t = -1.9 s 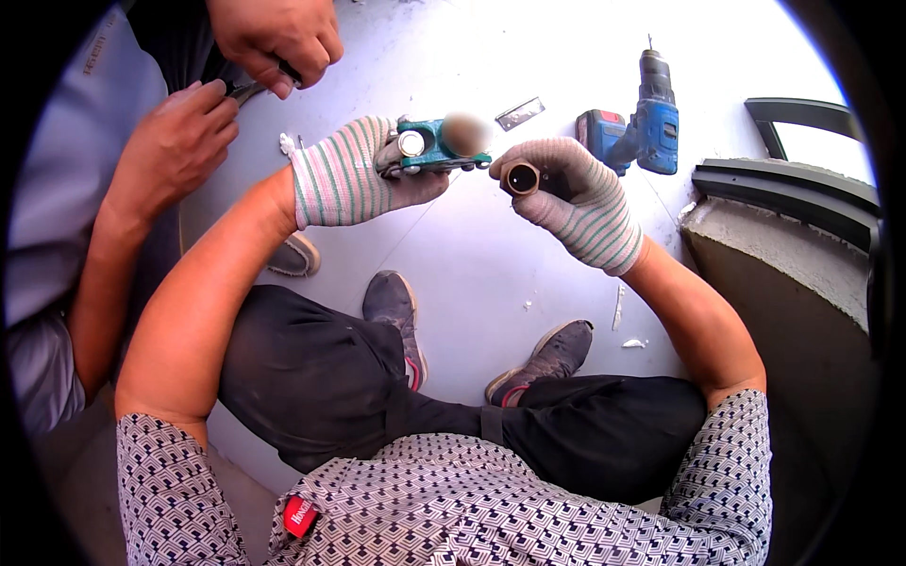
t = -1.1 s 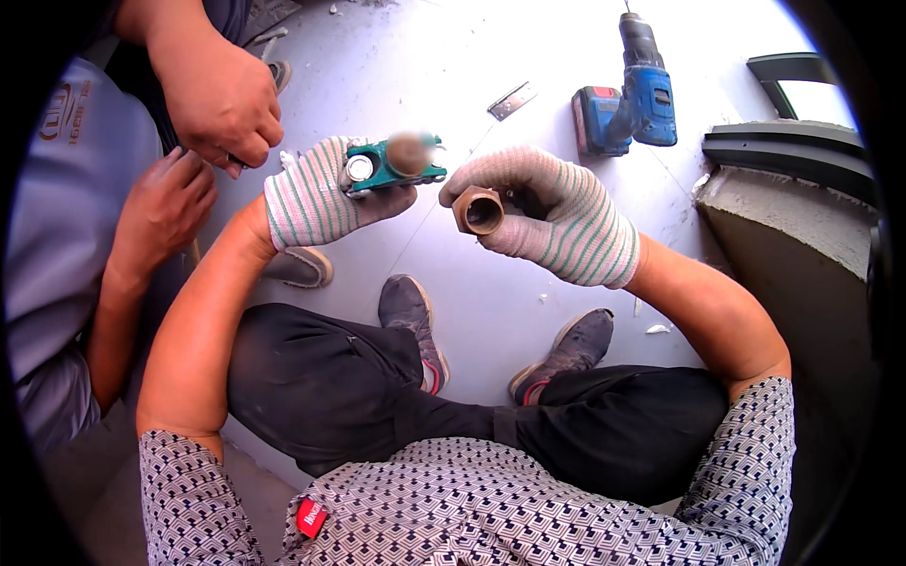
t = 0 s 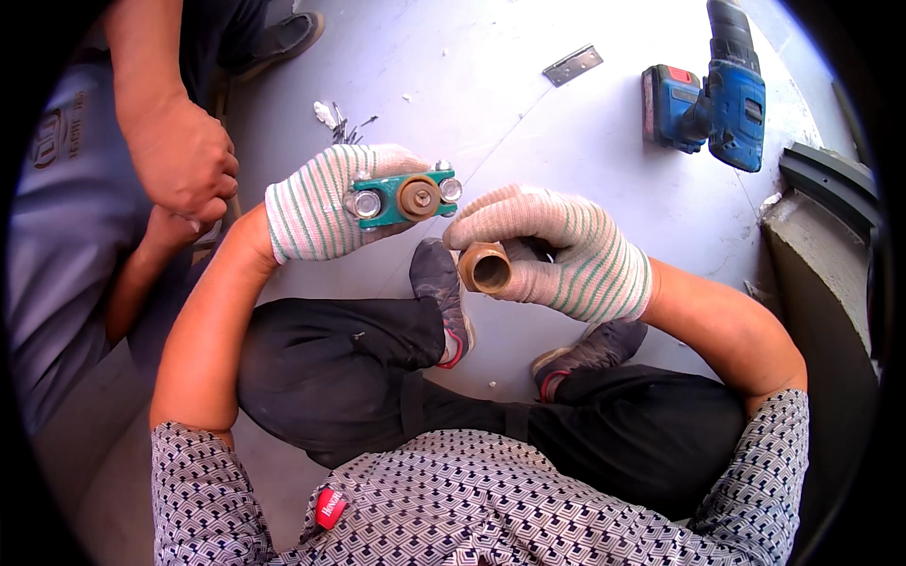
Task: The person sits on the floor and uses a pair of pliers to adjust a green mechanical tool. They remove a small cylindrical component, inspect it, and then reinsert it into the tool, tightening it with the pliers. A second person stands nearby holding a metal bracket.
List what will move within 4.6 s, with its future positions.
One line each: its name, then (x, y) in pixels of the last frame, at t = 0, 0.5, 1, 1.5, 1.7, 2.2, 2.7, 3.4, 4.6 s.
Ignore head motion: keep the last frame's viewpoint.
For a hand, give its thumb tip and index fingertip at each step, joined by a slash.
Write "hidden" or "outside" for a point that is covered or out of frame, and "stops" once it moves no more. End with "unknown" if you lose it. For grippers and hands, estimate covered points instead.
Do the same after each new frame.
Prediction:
green two-handled rivet gun: (395, 201) (405, 193) (423, 201) (437, 188) (440, 190) (456, 194) (474, 206) (478, 206) (481, 194)
cylindrical metal nose sleeve: (486, 267) (504, 251) (509, 240) (523, 191) (518, 201) (507, 217) (518, 230) (519, 236) (530, 216)
left hand: (410, 222)/(432, 183) (405, 222)/(440, 171) (408, 226)/(446, 175) (400, 224)/(434, 192) (407, 222)/(425, 199) (414, 229)/(406, 215) (422, 242)/(418, 226) (422, 238)/(421, 226) (425, 215)/(438, 199)
right hand: (490, 292)/(463, 240) (509, 282)/(489, 230) (512, 263)/(502, 221) (536, 217)/(529, 173) (543, 227)/(524, 184) (526, 239)/(494, 199) (529, 252)/(518, 226) (525, 256)/(531, 235) (531, 214)/(540, 235)

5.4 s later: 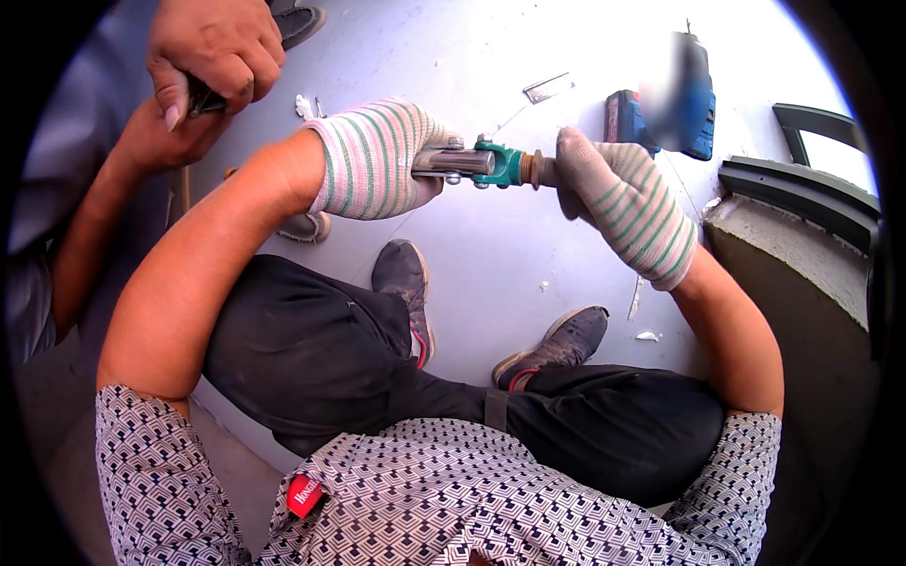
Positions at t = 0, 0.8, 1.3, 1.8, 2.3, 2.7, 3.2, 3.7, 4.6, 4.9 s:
green two-handled rivet gun: (486, 164) (480, 164) (488, 151) (483, 161) (486, 153) (491, 156) (485, 159) (490, 150) (469, 133) (471, 131)
cylindrical metal nose sleeve: (545, 171) (540, 168) (559, 157) (539, 166) (553, 159) (550, 161) (534, 165) (556, 158) (530, 132) (533, 131)
left hand: (431, 183)/(439, 169) (430, 179)/(435, 170) (428, 176)/(442, 163) (426, 177)/(437, 164) (433, 171)/(439, 162) (433, 175)/(440, 165) (430, 176)/(434, 168) (439, 170)/(438, 162) (428, 168)/(422, 156) (426, 166)/(422, 156)
right hand: (552, 149)/(547, 185) (546, 165)/(552, 178) (562, 156)/(556, 153) (546, 147)/(539, 181) (550, 158)/(555, 169) (553, 161)/(553, 159) (543, 173)/(543, 174) (549, 163)/(548, 174) (656, 98)/(587, 67) (646, 95)/(582, 76)

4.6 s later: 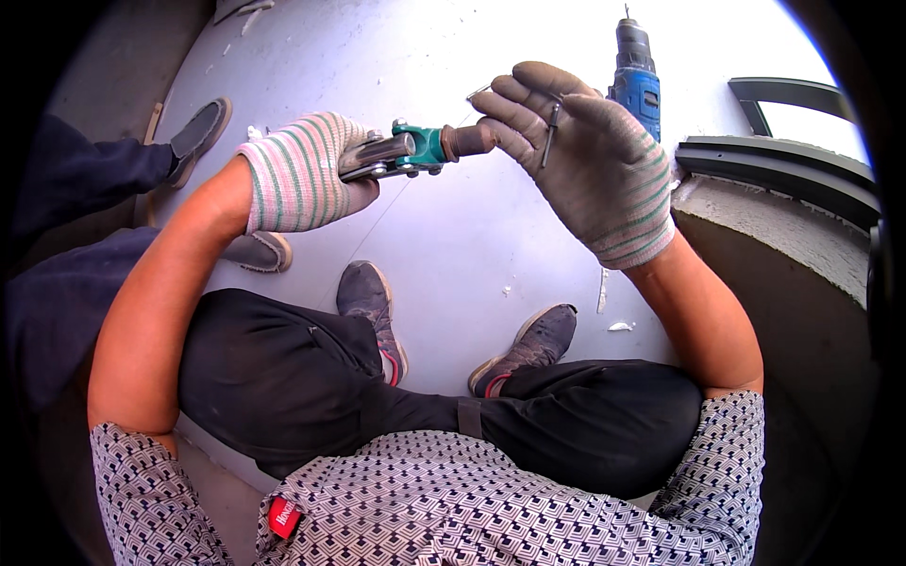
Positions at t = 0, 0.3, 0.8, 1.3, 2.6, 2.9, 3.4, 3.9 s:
green two-handled rivet gun: (409, 149) (410, 146) (428, 157) (428, 157) (428, 163) stops
cylindrical metal nose sleeve: (469, 140) (472, 139) (489, 152) (487, 155) (488, 159) (487, 163) (475, 167) (486, 167)
left hand: (371, 187)/(366, 176) (369, 186)/(365, 176) (371, 193)/(377, 180) (373, 193)/(369, 186) (373, 195)/(363, 193) (374, 198)/(362, 194) (373, 198)/(362, 194) (376, 197)/(372, 189)
right hand: (587, 88)/(516, 68) (576, 87)/(512, 78) (455, 151)/(475, 176) (453, 182)/(473, 177) (466, 201)/(468, 159) (469, 200)/(466, 135) (479, 145)/(483, 179) (476, 180)/(492, 169)

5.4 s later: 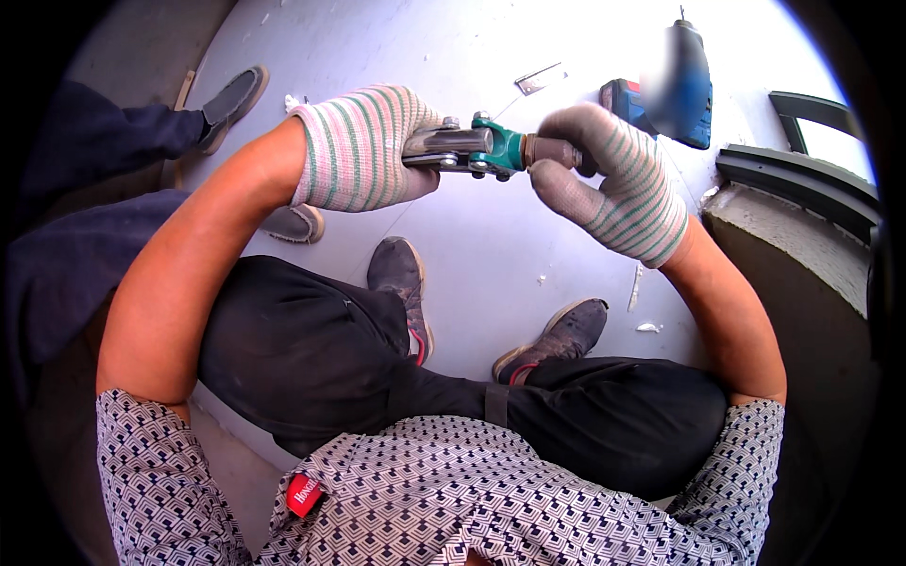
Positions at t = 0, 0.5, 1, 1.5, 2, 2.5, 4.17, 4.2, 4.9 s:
green two-handled rivet gun: (486, 147) (490, 151) (489, 151) (491, 152) (492, 157) (494, 149) (459, 70) (465, 55) (487, 6)
cylindrical metal nose sleeve: (551, 153) (552, 159) (559, 160) (557, 162) (559, 167) (554, 158) (501, 11) outside (521, 122)
left hand: (432, 176)/(423, 168) (436, 186)/(420, 176) (434, 176)/(419, 172) (432, 174)/(419, 169) (430, 184)/(419, 180) (425, 177)/(416, 172) (484, 131)/(484, 107) (493, 126)/(494, 101) (433, 69)/(426, 107)
right hand: (536, 177)/(539, 143) (533, 180)/(534, 142) (534, 183)/(546, 155) (541, 203)/(541, 148) (534, 195)/(565, 177) (533, 164)/(550, 138) (512, 160)/(506, 134) (496, 176)/(497, 147) (534, 139)/(551, 173)

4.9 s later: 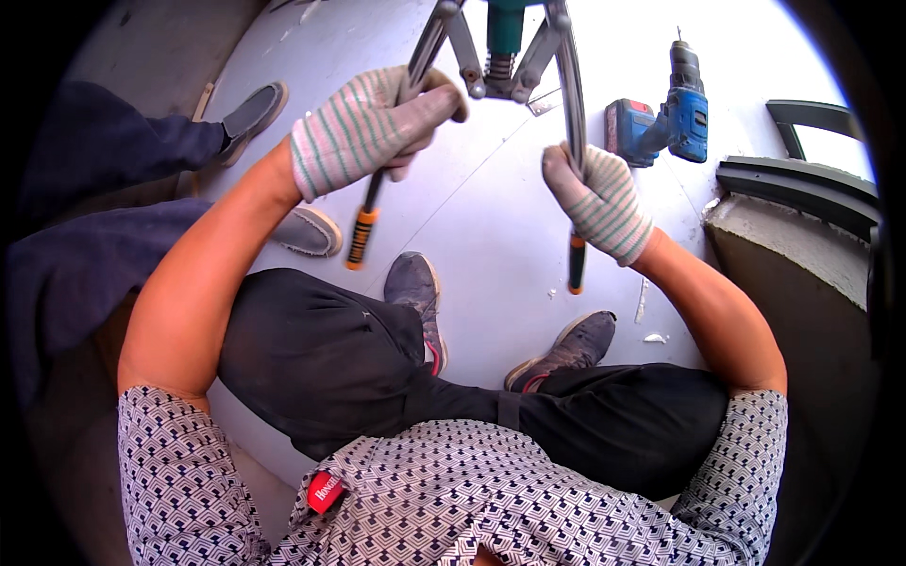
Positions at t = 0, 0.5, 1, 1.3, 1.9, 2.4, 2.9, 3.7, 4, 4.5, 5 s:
green two-handled rivet gun: (503, 35) (522, 225) (530, 235) (532, 233) (537, 232) (537, 229) (538, 230) (541, 227) (541, 228) (543, 229) (557, 208)
cylindrical metal nose sleeve: (533, 143) (540, 196) (550, 217) (555, 218) (563, 212) (563, 207) (567, 207) (567, 205) (569, 205) (566, 202) (581, 178)
thin metal blind rivet: hidden hidden hidden hidden hidden hidden (596, 180) hidden hidden hidden (598, 154)
left hand: (456, 94)/(449, 129) (447, 230)/(425, 227) (450, 227)/(436, 222) (447, 227)/(436, 221) (450, 224)/(439, 225) (453, 222)/(442, 218) (450, 224)/(440, 220) (453, 224)/(443, 220) (451, 227)/(443, 221) (459, 226)/(442, 223) (481, 217)/(451, 219)
right hand: (545, 158)/(561, 189) (595, 287)/(597, 284) (611, 279)/(598, 260) (641, 187)/(610, 175) (606, 174)/(578, 147) (600, 173)/(573, 142) (612, 167)/(587, 136) (591, 204)/(572, 171) (595, 212)/(571, 170) (603, 219)/(573, 165) (601, 222)/(608, 157)

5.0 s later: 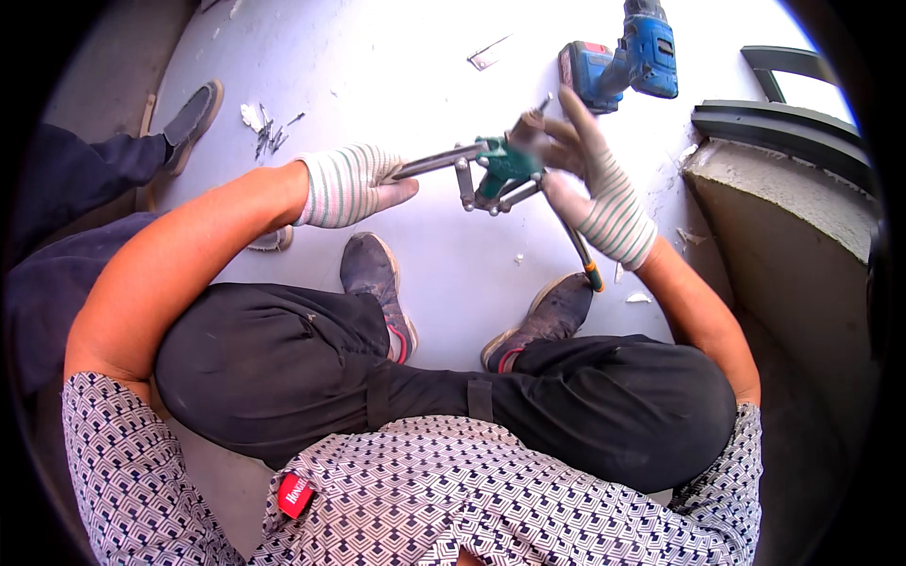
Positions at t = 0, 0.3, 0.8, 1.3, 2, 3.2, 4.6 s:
green two-handled rivet gun: (503, 168) (489, 107) (494, 17) outside outside outside outside
cylindrical metal nose sleeve: (527, 132) (508, 59) outside hidden hidden outside hidden
thin metal blind rivet: (544, 103) (521, 30) outside hidden hidden outside hidden
left hand: (416, 190)/(385, 196) (419, 149)/(381, 173) (438, 78)/(410, 121) (447, 8)/(443, 42) (357, 24)/(352, 44) (324, 12)/(314, 12) (446, 10)/(456, 80)
right hand: (554, 179)/(554, 104) (535, 233)/(542, 249) (547, 152)/(562, 191) (471, 74)/(509, 133) (548, 70)/(570, 122) (681, 80)/(698, 98) (475, 70)/(490, 124)

